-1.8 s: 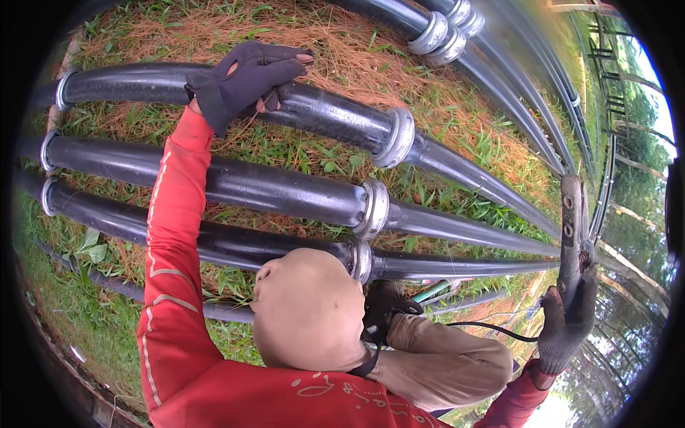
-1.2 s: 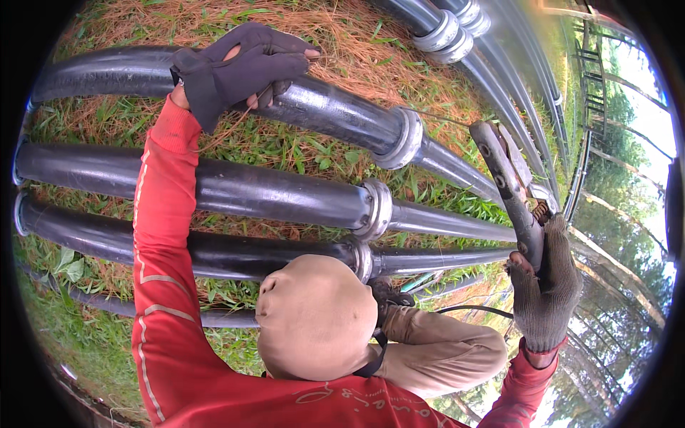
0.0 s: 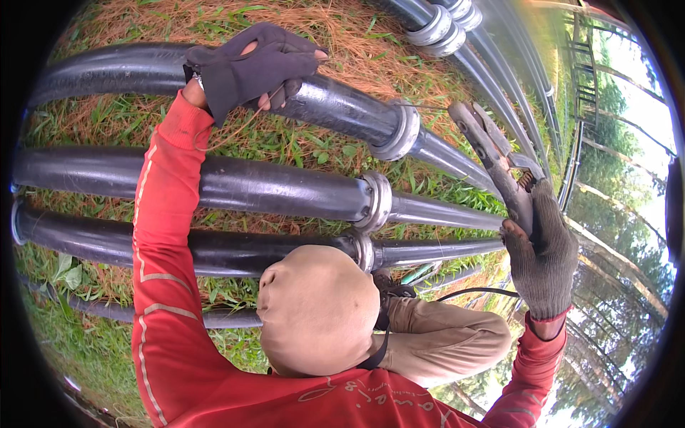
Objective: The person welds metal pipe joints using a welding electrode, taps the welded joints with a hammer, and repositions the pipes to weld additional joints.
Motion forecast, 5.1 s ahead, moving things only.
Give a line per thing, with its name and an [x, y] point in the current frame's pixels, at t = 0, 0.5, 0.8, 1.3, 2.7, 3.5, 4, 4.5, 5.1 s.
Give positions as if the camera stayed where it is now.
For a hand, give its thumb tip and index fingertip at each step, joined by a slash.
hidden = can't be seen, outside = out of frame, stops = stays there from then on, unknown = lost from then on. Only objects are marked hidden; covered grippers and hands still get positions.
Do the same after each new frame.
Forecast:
welding electrode holder with rod: [505, 171] [500, 172] [508, 176] [500, 172] [495, 172] [494, 176] [491, 175] [501, 172] [495, 172]
right hand: [514, 224]/[534, 181] [511, 223]/[531, 181] [516, 228]/[539, 186] [511, 223]/[530, 182] [508, 221]/[522, 180] [506, 225]/[525, 183] [503, 222]/[520, 183] [509, 222]/[531, 182] [505, 220]/[522, 181]

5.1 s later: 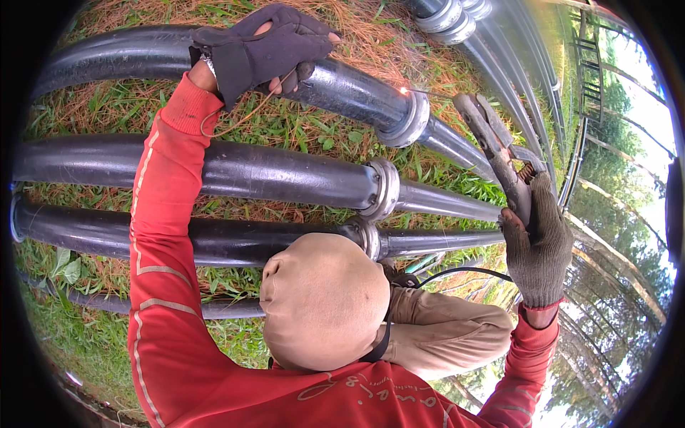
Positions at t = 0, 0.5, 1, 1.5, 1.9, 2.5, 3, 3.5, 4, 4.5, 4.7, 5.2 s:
welding electrode holder with rod: [506, 163] [505, 163] [505, 163] [502, 160] [499, 161] [507, 165] [506, 171] [515, 188] [511, 203] [496, 213] [487, 213] [481, 212]
thin bent filler wire: [281, 81] [281, 81] [280, 81] [281, 81] [282, 81] [284, 76] [271, 72] [258, 76] [277, 85] [266, 90] [271, 96] [283, 121]
left hand: [332, 42]/[333, 39] [331, 42]/[333, 39] [333, 42]/[333, 41] [330, 42]/[330, 41] [331, 44]/[330, 42] [312, 23]/[319, 52] [328, 30]/[310, 55] [308, 18]/[319, 36] [331, 41]/[345, 50] [330, 60]/[336, 45] [339, 67]/[347, 49] [331, 73]/[362, 47]
right hand: [515, 212]/[533, 174] [515, 213]/[535, 173] [512, 210]/[532, 175] [512, 207]/[531, 170] [507, 207]/[524, 178] [513, 213]/[537, 178] [508, 221]/[535, 186] [510, 238]/[538, 208] [503, 252]/[532, 224] [486, 257]/[517, 233] [479, 255]/[510, 230] [475, 253]/[504, 230]

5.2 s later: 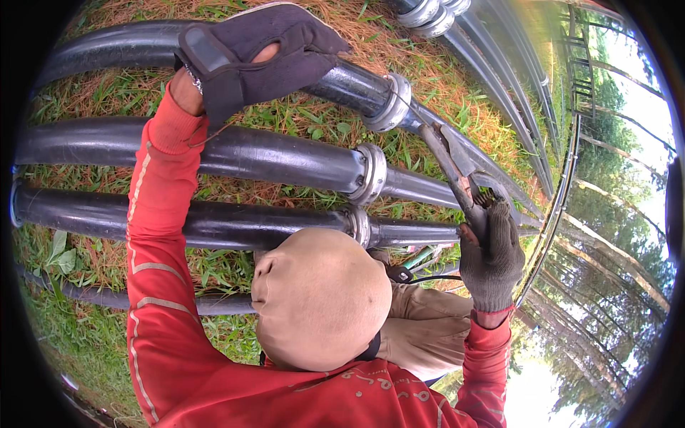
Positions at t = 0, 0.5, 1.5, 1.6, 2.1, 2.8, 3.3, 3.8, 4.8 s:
left hand: [306, 40]/[335, 25] [297, 44]/[332, 26] [302, 48]/[336, 28] [301, 50]/[335, 29] [296, 52]/[332, 30] [298, 55]/[333, 33] unknown

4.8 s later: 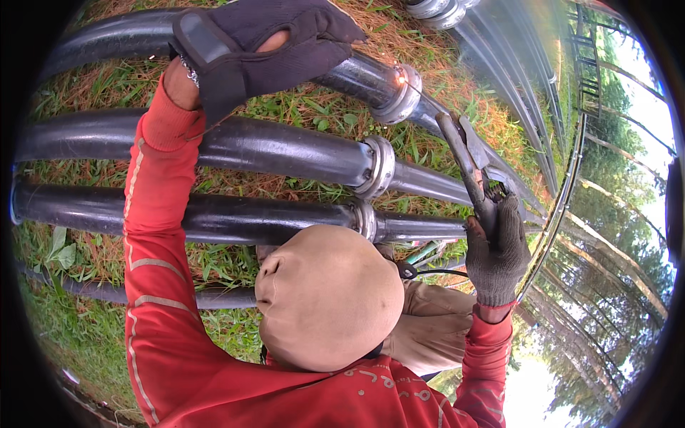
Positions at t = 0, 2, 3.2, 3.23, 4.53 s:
thin bent filler wire: [274, 73] [263, 68] [260, 69] [261, 68] hidden
left hand: [303, 29]/[347, 16] [292, 20]/[338, 5] [314, 23]/[345, 13] [319, 22]/[347, 14] [345, 12]/outside

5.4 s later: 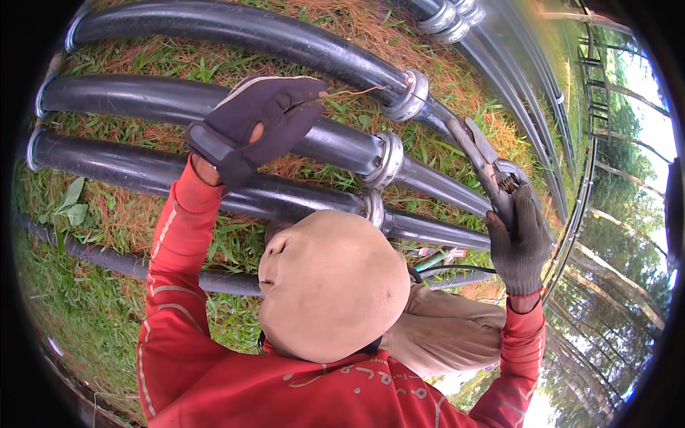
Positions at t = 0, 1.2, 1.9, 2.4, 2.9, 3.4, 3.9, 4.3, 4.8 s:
welding electrode holder with rod: [492, 171] [484, 149] stops
thin bent filler wire: [324, 96] [321, 82] [275, 73] stops
left hand: [306, 111]/[316, 92] [333, 76]/[332, 71] [280, 48]/[288, 50] [272, 50]/[286, 46] stops
right hand: [494, 216]/[517, 186] [488, 189]/[505, 161] stops

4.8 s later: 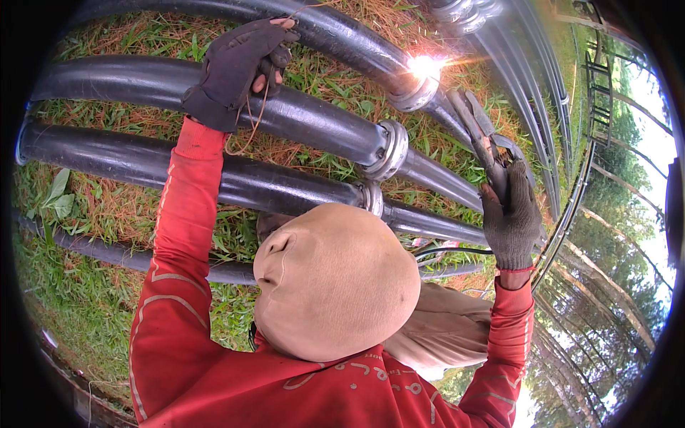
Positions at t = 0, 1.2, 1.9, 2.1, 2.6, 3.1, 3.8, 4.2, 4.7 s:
welding electrode holder with rod: [487, 149] [479, 162] [476, 162] [475, 161] [475, 161] [488, 162] [477, 160] [477, 161] [485, 158]
thin bent filler wire: [271, 56] [311, 107] [314, 107] [313, 106] [311, 107] [308, 107] [311, 109] [316, 110] [296, 113]
left hand: [273, 30]/[290, 24] [328, 109]/[329, 92] [328, 113]/[330, 95] [328, 111]/[330, 95] [326, 112]/[329, 94] [325, 112]/[327, 97] [324, 112]/[328, 93] [325, 117]/[330, 108] [305, 117]/[312, 102]
right hand: [488, 189]/[510, 162] [485, 207]/[505, 175] [483, 205]/[502, 176] [481, 204]/[501, 173] [481, 204]/[501, 174] [486, 207]/[510, 179] [480, 205]/[501, 172] [480, 204]/[501, 173] [487, 202]/[510, 177]

